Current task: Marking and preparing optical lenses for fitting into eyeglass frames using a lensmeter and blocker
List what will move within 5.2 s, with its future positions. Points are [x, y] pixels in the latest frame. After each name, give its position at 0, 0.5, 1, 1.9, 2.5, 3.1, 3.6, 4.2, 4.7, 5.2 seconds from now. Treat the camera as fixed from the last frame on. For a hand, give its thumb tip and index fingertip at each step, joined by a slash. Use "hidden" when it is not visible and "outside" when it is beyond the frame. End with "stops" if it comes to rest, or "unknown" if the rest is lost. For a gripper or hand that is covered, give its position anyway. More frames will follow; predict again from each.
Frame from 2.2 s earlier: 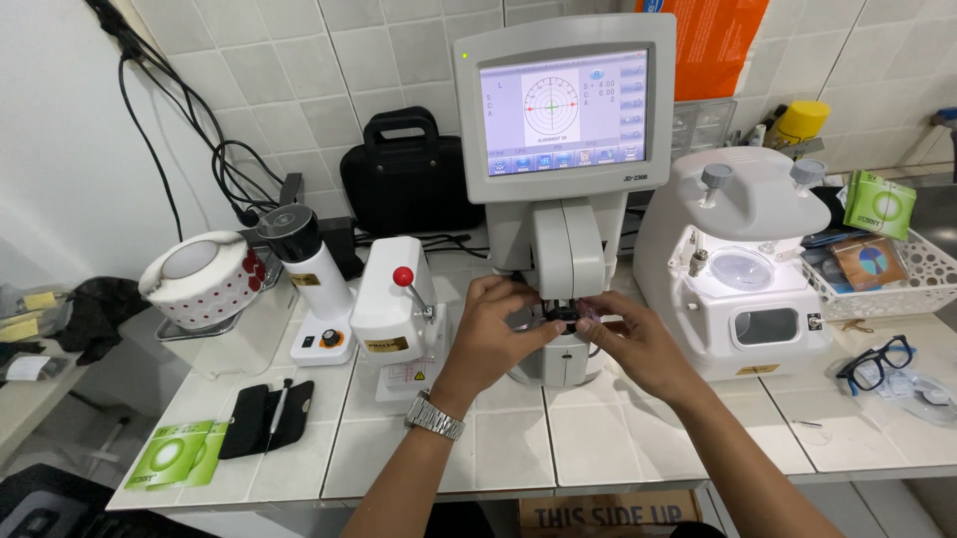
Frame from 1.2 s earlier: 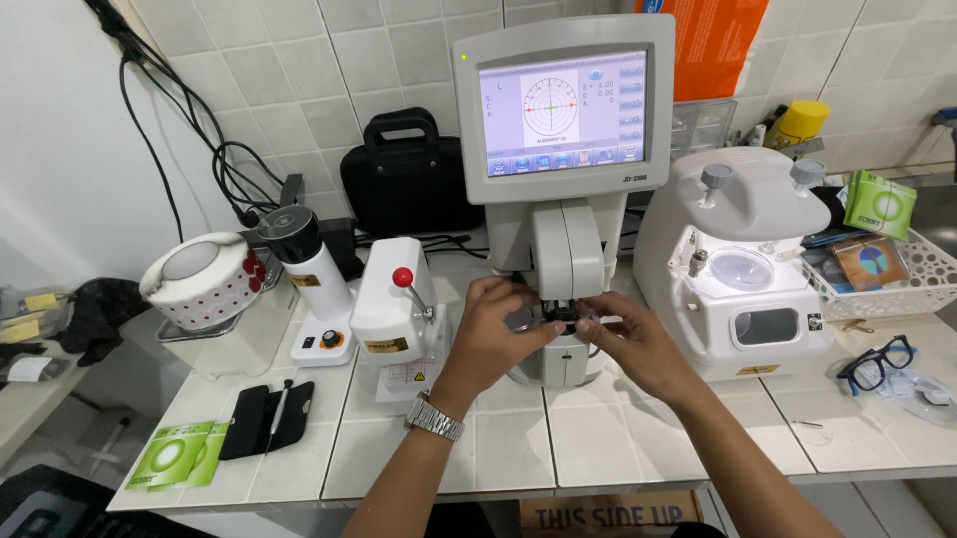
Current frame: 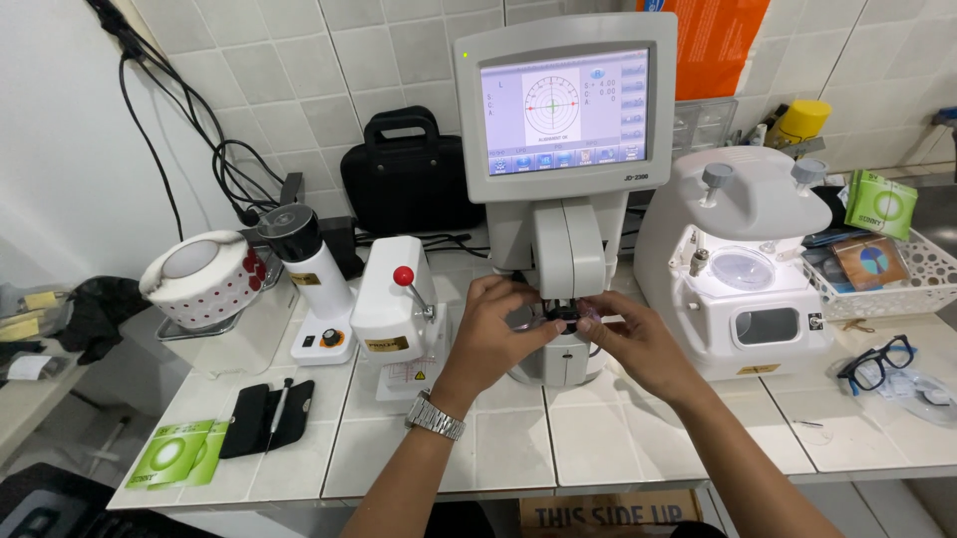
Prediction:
lensmeter marking lever: [604, 245] [604, 245] [604, 245] [608, 244] [614, 262] [613, 264] [612, 263] [607, 244] [612, 263] [606, 247]
left hand: [561, 327]/[548, 309] [562, 326]/[546, 311] [563, 329]/[546, 305] [559, 334]/[541, 296] [558, 336]/[539, 294] [560, 339]/[540, 298] [561, 337]/[540, 299] [560, 335]/[541, 298] stops
right hand: [576, 323]/[574, 302] [575, 324]/[574, 303] [589, 318]/[589, 289] [603, 240]/[598, 237] [599, 264]/[624, 252] [604, 266]/[623, 252] [601, 264]/[620, 256] [604, 240]/[600, 238] [597, 265]/[615, 263] [578, 331]/[577, 303]

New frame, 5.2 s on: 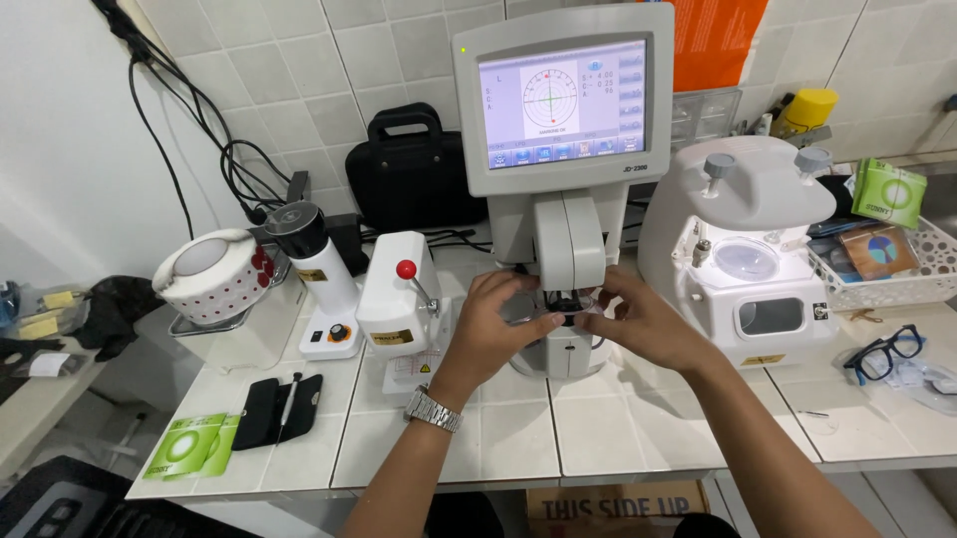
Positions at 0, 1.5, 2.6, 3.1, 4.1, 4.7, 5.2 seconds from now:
purple eyeglasses: [544, 306] [587, 302] stops
right hand: [578, 321]/[578, 294] [616, 310]/[615, 276] [592, 306]/[591, 278] stops

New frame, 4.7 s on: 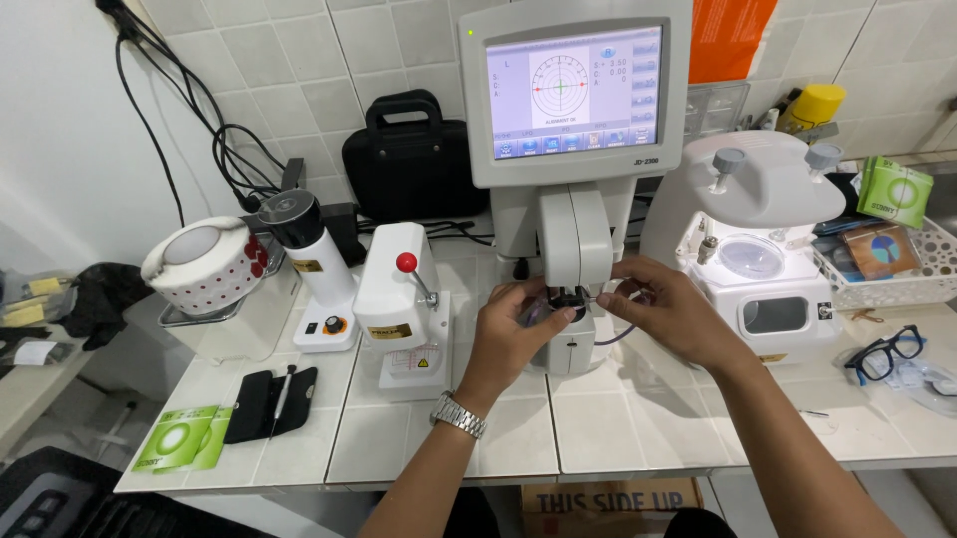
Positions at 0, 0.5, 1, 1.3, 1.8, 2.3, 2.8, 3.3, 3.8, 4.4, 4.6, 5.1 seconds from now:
right hand: [596, 301]/[595, 275] [596, 303]/[594, 277] [618, 259]/[617, 240] [608, 232]/[608, 225] [607, 231]/[608, 226] [609, 230]/[608, 225] [612, 230]/[610, 224] [611, 231]/[609, 225] [612, 231]/[607, 226] [606, 255]/[632, 243] stops

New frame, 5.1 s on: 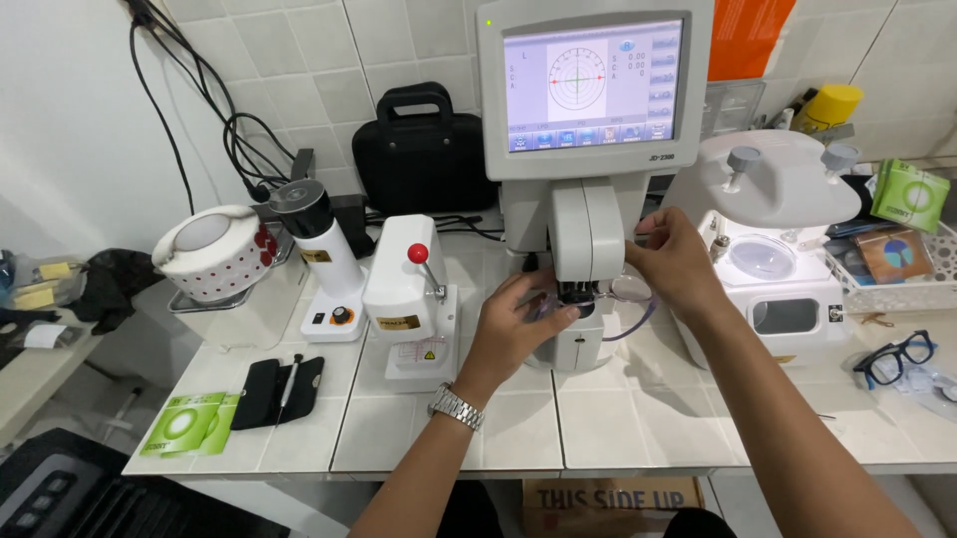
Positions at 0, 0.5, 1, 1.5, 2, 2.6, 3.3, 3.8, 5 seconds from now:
purple eyeglasses: [601, 294] [602, 295] [602, 297] [614, 312] [804, 417] [859, 375] [838, 336] [828, 354] hidden
white permanent marker: hidden hidden hidden hidden hidden hidden hidden [848, 50] [903, 137]
yellow spray can: [825, 112] [825, 112] [825, 112] [825, 112] [825, 112] [825, 112] [825, 112] [825, 112] [848, 158]
left hand: [583, 313]/[563, 274] [582, 311]/[556, 269] [580, 295]/[558, 259] [607, 362]/[581, 329] [833, 466]/[817, 430] [873, 395]/[870, 371] [847, 371]/[809, 338] [829, 391]/[814, 350] unknown
right hand: [614, 249]/[638, 239] [622, 285]/[620, 252] [610, 306]/[599, 288] [652, 336]/[645, 318] [800, 440]/[779, 438] [844, 398]/[800, 399] [815, 112]/[809, 97] [852, 47]/[861, 50] [863, 131]/[902, 155]

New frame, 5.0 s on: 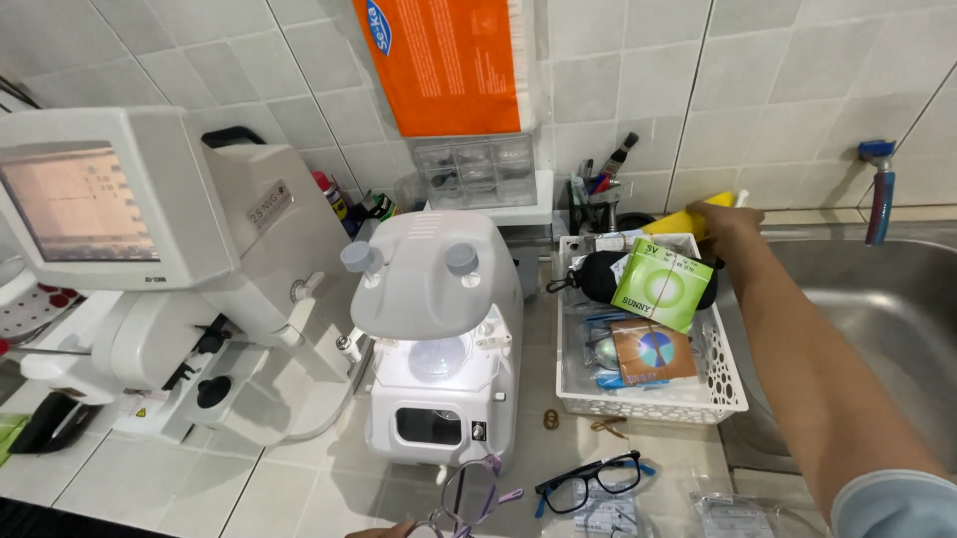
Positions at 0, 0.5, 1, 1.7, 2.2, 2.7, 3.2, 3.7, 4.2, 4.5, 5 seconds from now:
purple eyeglasses: hidden hidden [461, 500] [490, 535] outside outside outside outside outside outside outside
white permanent marker: [740, 202] [730, 137] [673, 165] outside outside outside outside outside outside outside outside
yellow spray can: [689, 220] [706, 156] [645, 181] [640, 193] stops
right hand: [686, 193]/[750, 220] [686, 167]/[748, 130] [665, 188]/[682, 150] outside/[912, 524] outside outside outside outside outside outside outside

